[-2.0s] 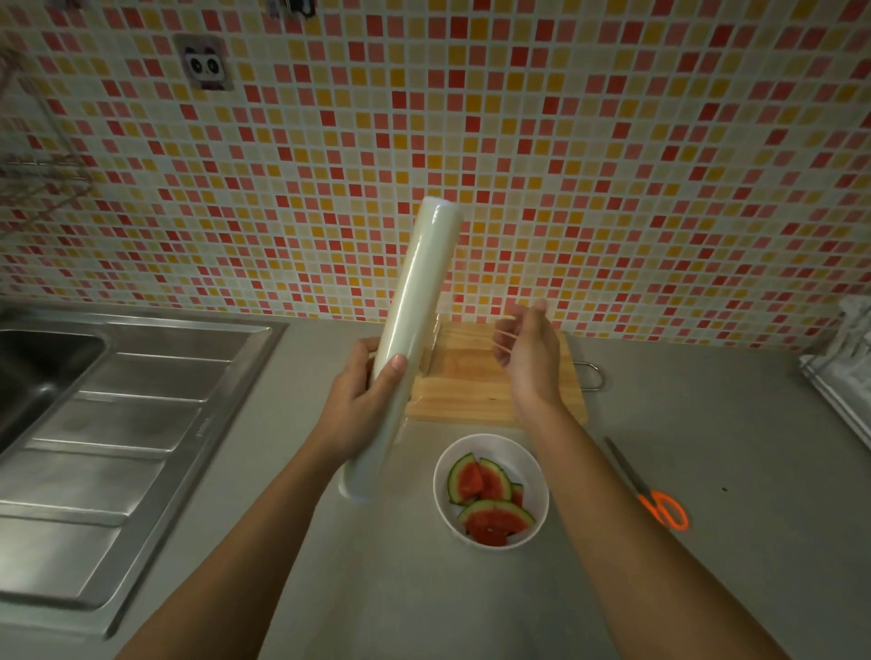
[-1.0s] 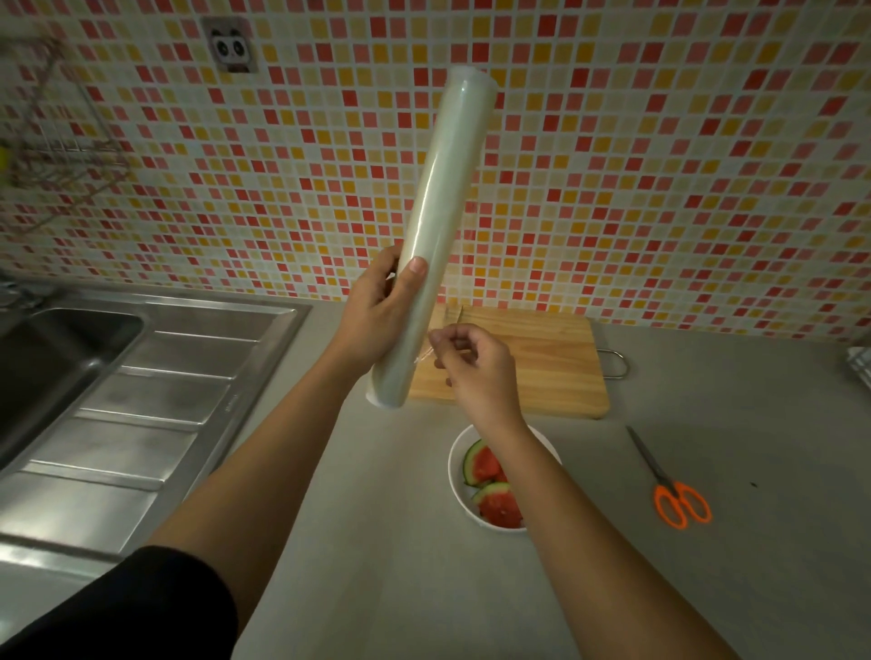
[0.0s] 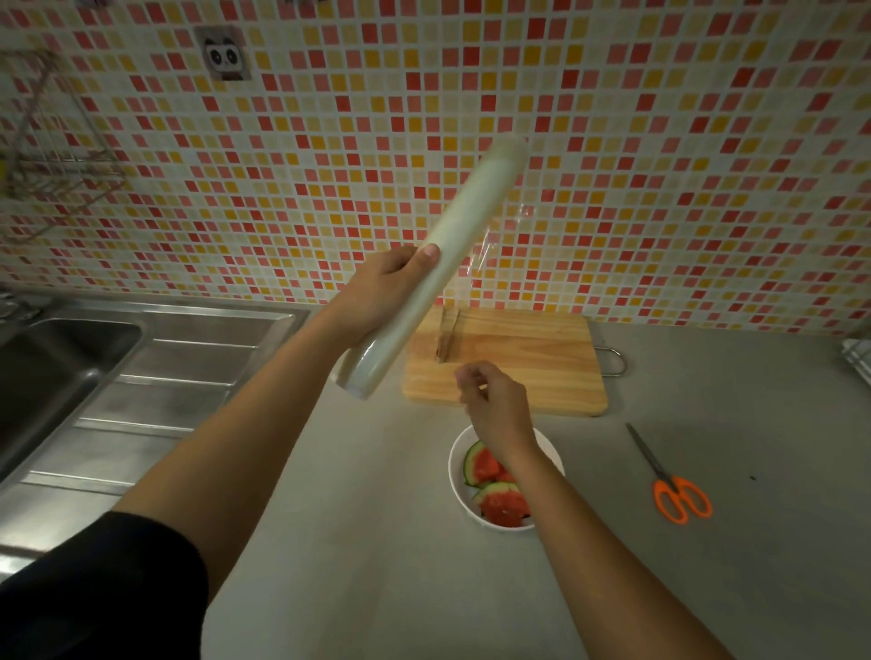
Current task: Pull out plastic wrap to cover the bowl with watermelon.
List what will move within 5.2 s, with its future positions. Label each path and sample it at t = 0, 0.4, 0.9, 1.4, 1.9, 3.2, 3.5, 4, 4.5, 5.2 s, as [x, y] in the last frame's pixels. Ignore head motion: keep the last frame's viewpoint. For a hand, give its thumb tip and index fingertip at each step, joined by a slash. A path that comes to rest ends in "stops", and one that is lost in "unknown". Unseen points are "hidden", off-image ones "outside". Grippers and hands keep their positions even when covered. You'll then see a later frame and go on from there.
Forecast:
roll of plastic wrap: [433, 267] [457, 316] [512, 413] [526, 467] [504, 462] [446, 445] [426, 444] [418, 447] [403, 454] [410, 457]
clear sheet of plastic wrap: hidden hidden hidden [565, 482] [547, 477] [512, 469] [502, 466] [499, 465] [496, 470] [494, 470]
left hand: [434, 245]/[440, 274] [460, 295]/[465, 311] [516, 378]/[515, 393] [543, 436]/[533, 467] [541, 449]/[499, 431] [468, 445]/[448, 432] [434, 430]/[412, 398] [428, 443]/[422, 456] [423, 460]/[399, 450] [416, 459]/[409, 450]
right hand: [466, 359]/[457, 372] [513, 287]/[485, 306] [572, 377]/[554, 389] [587, 447]/[573, 460] [577, 450]/[565, 465] [576, 436]/[571, 456] [577, 436]/[572, 455] [581, 434]/[576, 454] [576, 437]/[572, 458] [569, 443]/[561, 462]

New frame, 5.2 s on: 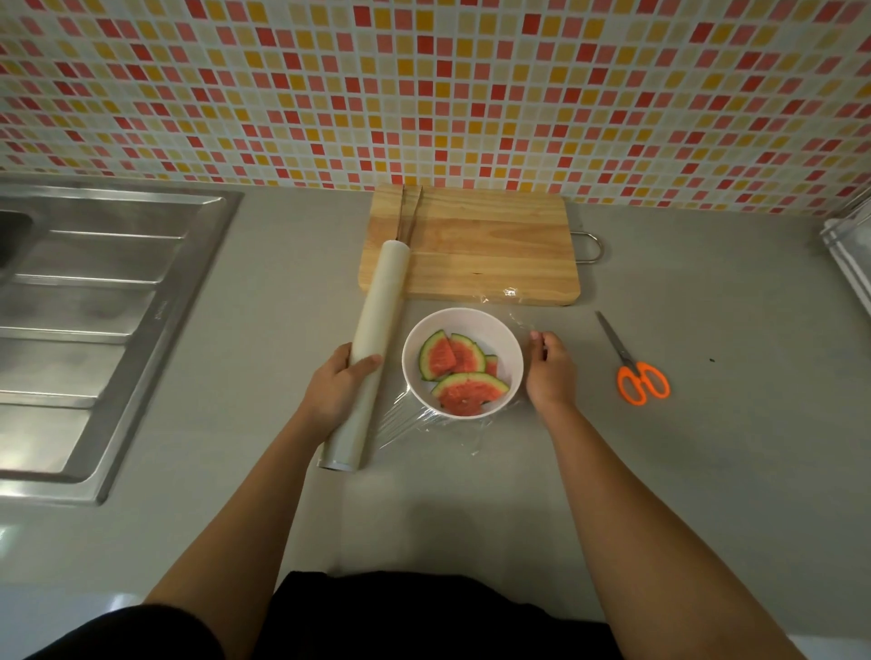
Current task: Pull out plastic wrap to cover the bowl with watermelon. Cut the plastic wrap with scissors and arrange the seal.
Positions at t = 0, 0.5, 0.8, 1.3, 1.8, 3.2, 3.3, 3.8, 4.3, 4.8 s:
orange-handled scissors: [631, 365] [631, 365] [631, 365] [631, 365] [631, 362] [377, 505] [365, 500] [350, 510] [345, 483] [346, 485]
right hand: [538, 334]/[528, 352] [537, 332]/[529, 352] [527, 328]/[519, 342] [523, 344]/[527, 343] [625, 366]/[644, 357] [336, 535]/[357, 522] [327, 529]/[347, 522] [317, 527]/[329, 536] [317, 496]/[331, 513] [311, 499]/[322, 504]

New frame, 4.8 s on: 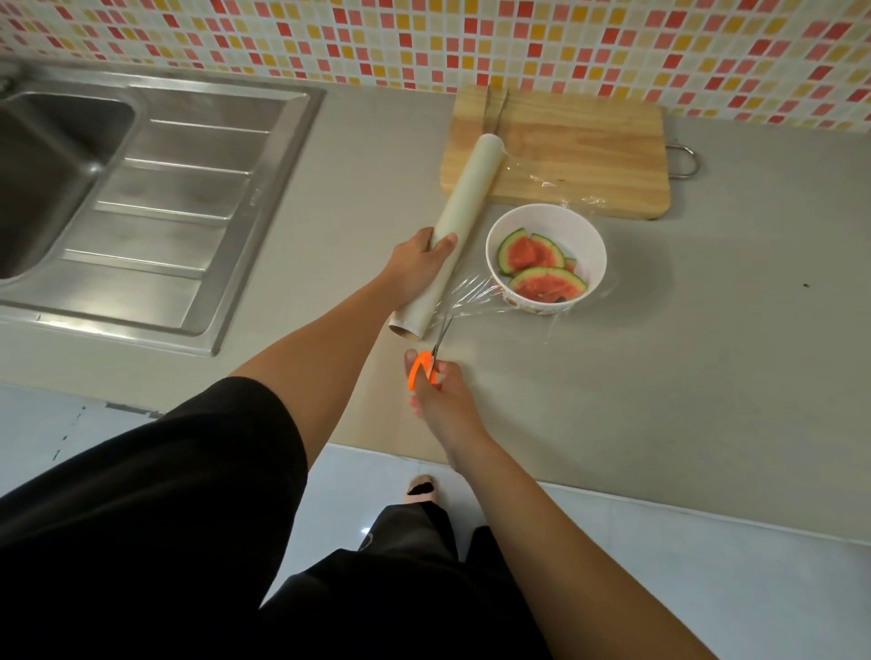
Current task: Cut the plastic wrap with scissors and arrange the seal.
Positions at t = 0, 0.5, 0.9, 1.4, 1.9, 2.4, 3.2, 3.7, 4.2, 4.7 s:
roll of plastic wrap: [450, 235] [447, 222] [447, 220] [443, 219] [439, 227] [436, 223] [436, 215] [433, 212] [428, 225] [424, 240]
orange-handled scissors: [433, 352] [425, 327] [426, 323] [433, 296] [450, 262] [449, 257] [420, 282] [433, 255] [440, 235] [450, 224]
left hand: [452, 234]/[443, 241] [446, 222]/[440, 233] [448, 219]/[441, 231] [438, 217]/[442, 225] [431, 225]/[439, 233] [429, 220]/[440, 229] [430, 210]/[440, 221] [427, 208]/[438, 220] [420, 222]/[434, 234] [415, 238]/[428, 246]
right hand: [406, 354]/[408, 369] [398, 328]/[404, 346] [404, 331]/[411, 339] [412, 295]/[422, 309] [429, 262]/[431, 278] [423, 256]/[423, 278] [403, 277]/[398, 299] [415, 255]/[407, 270] [425, 233]/[414, 248] [434, 219]/[425, 240]

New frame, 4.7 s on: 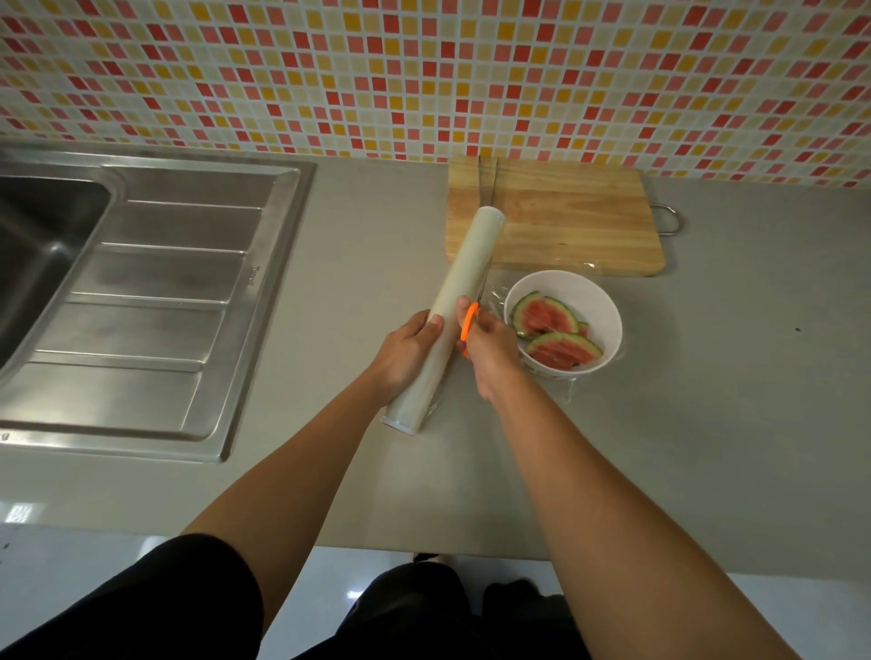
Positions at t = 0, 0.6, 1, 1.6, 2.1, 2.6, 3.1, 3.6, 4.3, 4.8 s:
roll of plastic wrap: [448, 318] [432, 334] [422, 334] [403, 332] [367, 306] [342, 307] stops
orange-handled scissors: [476, 303] [475, 292] [473, 282] [475, 276] [460, 284] [410, 321] [405, 320] [419, 320] stops
left hand: [437, 316]/[447, 320] [421, 332]/[429, 329] [412, 330]/[422, 328] [394, 330]/[407, 325] [356, 306]/[367, 304] [353, 319]/[316, 291] [359, 318]/[313, 289] [464, 235]/[439, 239] [489, 274]/[499, 302] [501, 291]/[498, 314]
right hand: [455, 296]/[447, 318] [455, 281]/[450, 310] [453, 270]/[445, 293] [458, 267]/[450, 283] [447, 289]/[449, 303] [417, 331]/[423, 330] [402, 321]/[418, 317] [552, 232]/[558, 253] [569, 251]/[562, 289] [574, 227]/[564, 264]

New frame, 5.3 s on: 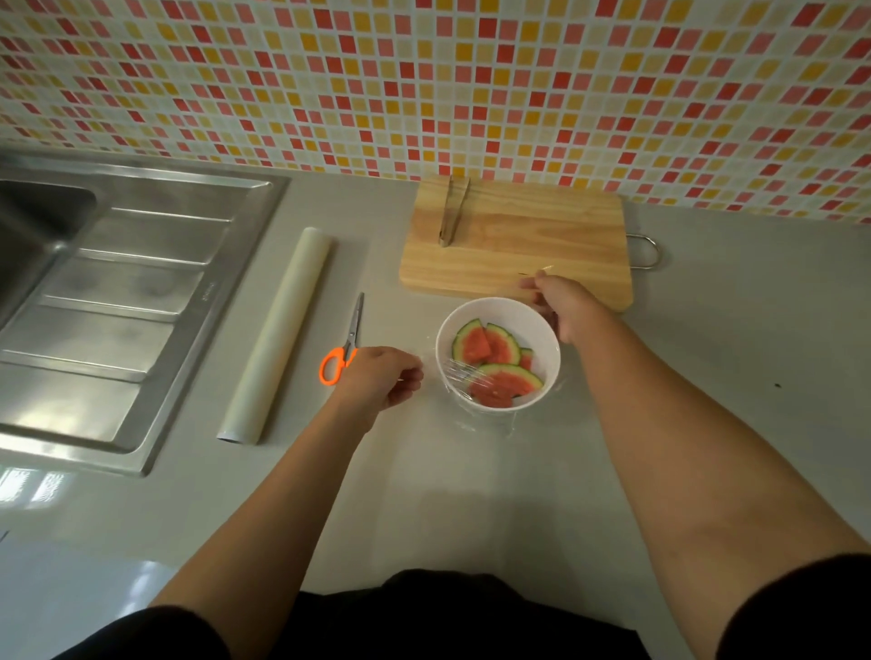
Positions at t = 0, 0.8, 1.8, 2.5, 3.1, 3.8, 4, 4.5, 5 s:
left hand: [415, 364]/[419, 369] [448, 297]/[448, 315] [453, 280]/[460, 298] [451, 292]/[458, 307] [446, 292]/[444, 315] [451, 311]/[461, 306] [450, 314]/[459, 308] [441, 336]/[448, 307] [440, 276]/[446, 282]
right hand: [535, 275]/[517, 289] [520, 274]/[505, 280] [520, 261]/[506, 263] [536, 271]/[513, 283] [540, 275]/[518, 299] [549, 289]/[534, 275] [545, 293]/[528, 290] stops

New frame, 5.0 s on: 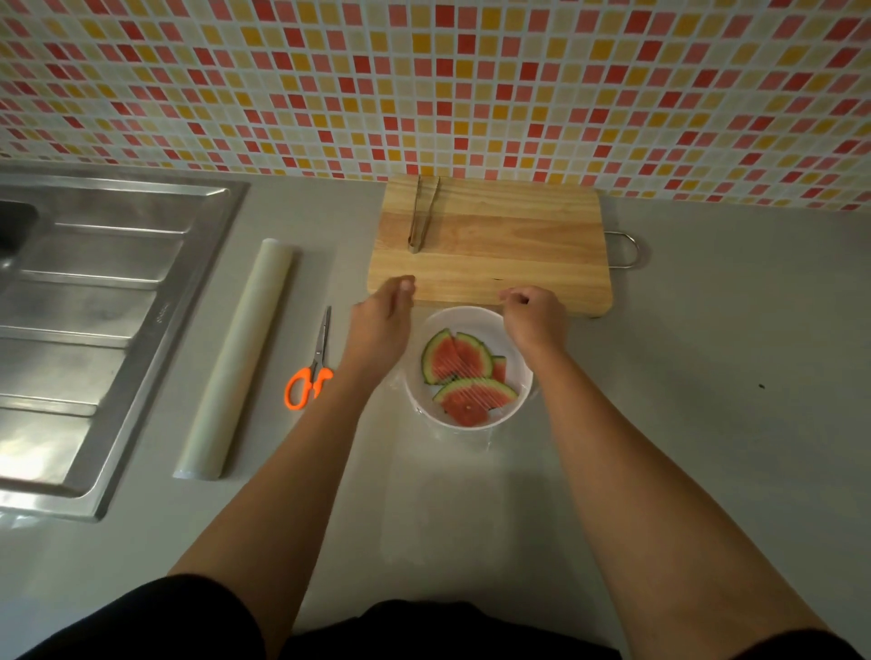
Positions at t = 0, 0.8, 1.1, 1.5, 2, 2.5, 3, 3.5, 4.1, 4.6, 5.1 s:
left hand: [407, 289]/[415, 294] [424, 307]/[431, 333] [424, 306]/[431, 332] [424, 304]/[430, 330] [423, 306]/[430, 333] [425, 305]/[432, 335] [424, 305]/[435, 335] [400, 322]/[421, 331] [402, 295]/[442, 301] [386, 307]/[420, 311] [387, 308]/[413, 303]
right hand: [519, 299]/[502, 295] [503, 325]/[498, 327] [511, 338]/[497, 328] [523, 349]/[499, 331] [524, 327]/[501, 345] [486, 346]/[540, 321] [480, 346]/[521, 316] [540, 303]/[517, 315] [565, 329]/[529, 328] [586, 318]/[541, 317] [572, 335]/[538, 348]

